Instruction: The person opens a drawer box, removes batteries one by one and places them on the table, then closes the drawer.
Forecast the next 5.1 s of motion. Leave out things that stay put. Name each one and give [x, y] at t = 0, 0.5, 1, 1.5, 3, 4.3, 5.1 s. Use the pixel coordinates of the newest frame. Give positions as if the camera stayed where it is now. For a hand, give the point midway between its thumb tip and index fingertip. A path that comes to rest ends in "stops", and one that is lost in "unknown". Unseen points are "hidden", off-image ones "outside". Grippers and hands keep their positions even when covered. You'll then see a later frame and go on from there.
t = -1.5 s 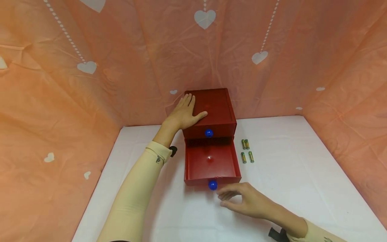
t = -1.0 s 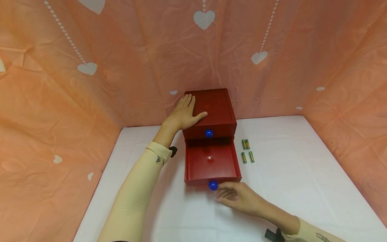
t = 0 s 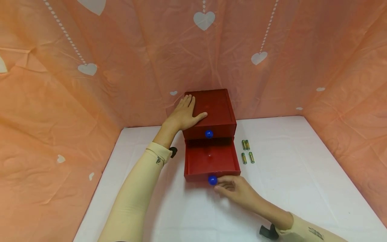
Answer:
red drawer with blue knob: [211, 161] [211, 157] [210, 154] [210, 151] [207, 145] stops
right hand: [212, 188] [211, 179] [210, 171] [210, 162] [208, 151] [210, 159] [207, 159]

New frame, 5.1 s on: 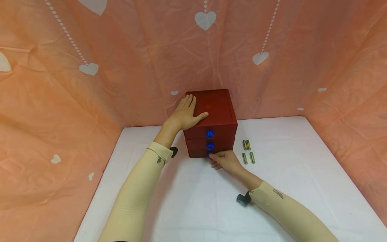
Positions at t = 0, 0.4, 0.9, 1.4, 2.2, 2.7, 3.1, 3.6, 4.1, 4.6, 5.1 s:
red drawer with blue knob: [209, 154] [209, 154] [209, 154] [209, 154] [210, 157] [210, 160] [211, 162] [211, 165] [211, 167] [211, 169] [212, 171]
right hand: [208, 158] [207, 158] [207, 158] [207, 157] [206, 164] [207, 170] [208, 175] [208, 181] [209, 187] [209, 192] [210, 196]

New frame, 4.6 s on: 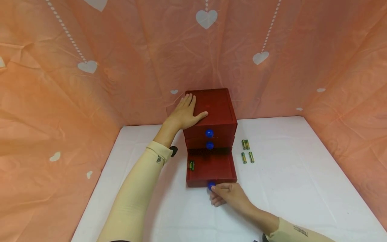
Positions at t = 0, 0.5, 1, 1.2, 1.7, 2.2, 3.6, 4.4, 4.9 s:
right hand: [208, 191] [209, 195] [210, 199] [210, 200] [210, 205] [208, 202] [194, 169] [192, 169] [191, 171]

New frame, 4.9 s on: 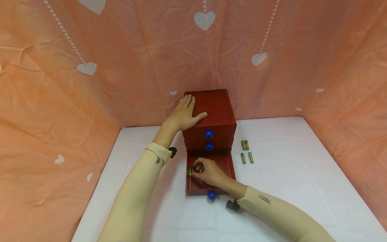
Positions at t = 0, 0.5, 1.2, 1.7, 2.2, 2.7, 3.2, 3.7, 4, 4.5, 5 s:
green and gold battery: [192, 173] [192, 173] [192, 173] [193, 173] [193, 173] [195, 171] [203, 169] [215, 168] [225, 168] [242, 168] [251, 170]
right hand: [190, 172] [189, 173] [189, 174] [190, 174] [191, 173] [192, 172] [201, 170] [213, 170] [223, 170] [240, 170] [249, 171]

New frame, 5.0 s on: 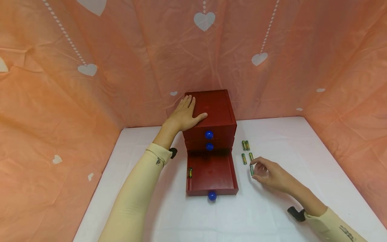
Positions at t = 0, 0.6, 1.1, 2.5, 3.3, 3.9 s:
right hand: [250, 172] [253, 175] [254, 176] [252, 176] [234, 171] [217, 174]

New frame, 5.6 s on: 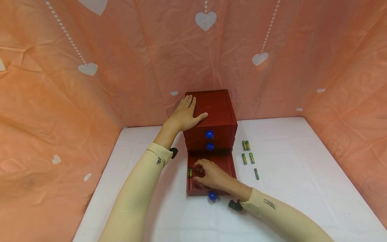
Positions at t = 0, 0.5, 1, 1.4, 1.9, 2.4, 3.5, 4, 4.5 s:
green and gold battery: [190, 173] [190, 173] [190, 173] [191, 173] [191, 172] [192, 173] [195, 172] [203, 168] [211, 167]
right hand: [191, 174] [190, 173] [188, 173] [189, 173] [189, 174] [189, 174] [191, 173] [200, 171] [208, 169]

